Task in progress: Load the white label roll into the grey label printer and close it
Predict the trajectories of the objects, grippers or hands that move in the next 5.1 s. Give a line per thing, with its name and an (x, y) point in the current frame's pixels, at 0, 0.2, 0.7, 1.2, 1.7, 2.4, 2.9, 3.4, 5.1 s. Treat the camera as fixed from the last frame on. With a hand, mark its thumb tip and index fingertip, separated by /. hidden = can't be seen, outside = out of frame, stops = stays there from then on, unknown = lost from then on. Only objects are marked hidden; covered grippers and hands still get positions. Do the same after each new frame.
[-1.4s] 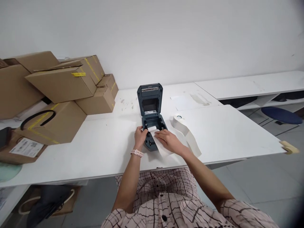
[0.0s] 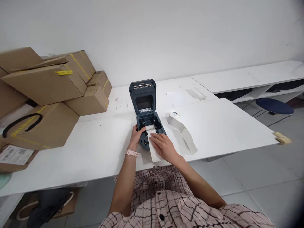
grey label printer: (149, 124) (147, 122) (150, 125) (151, 130) (150, 129) (152, 131) (152, 129) (153, 127) (148, 125)
small white label roll: (150, 129) (149, 126) (151, 128) (151, 128) (151, 128) (151, 128) (151, 128) (151, 128) (187, 124)
left hand: (145, 127)/(140, 124) (145, 127)/(140, 124) (139, 134)/(142, 132) (137, 132)/(132, 127) (147, 134)/(144, 130) (157, 152)/(155, 156) (138, 138)/(137, 131) (139, 129)/(134, 125) (139, 127)/(137, 122)
right hand: (152, 142)/(148, 138) (152, 143)/(148, 138) (155, 78)/(153, 73) (162, 129)/(159, 125) (159, 132)/(164, 123) (159, 136)/(158, 125) (168, 137)/(168, 125) (157, 112)/(158, 98) (189, 126)/(183, 118)

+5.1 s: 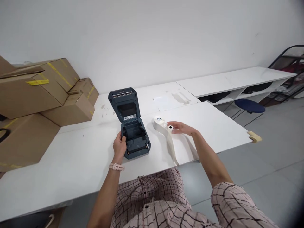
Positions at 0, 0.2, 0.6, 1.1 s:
large white label roll: (159, 122) (159, 122) (146, 115) (132, 131)
right hand: (172, 131)/(168, 123) (169, 127)/(162, 116) (147, 123)/(142, 115) (134, 137)/(129, 129)

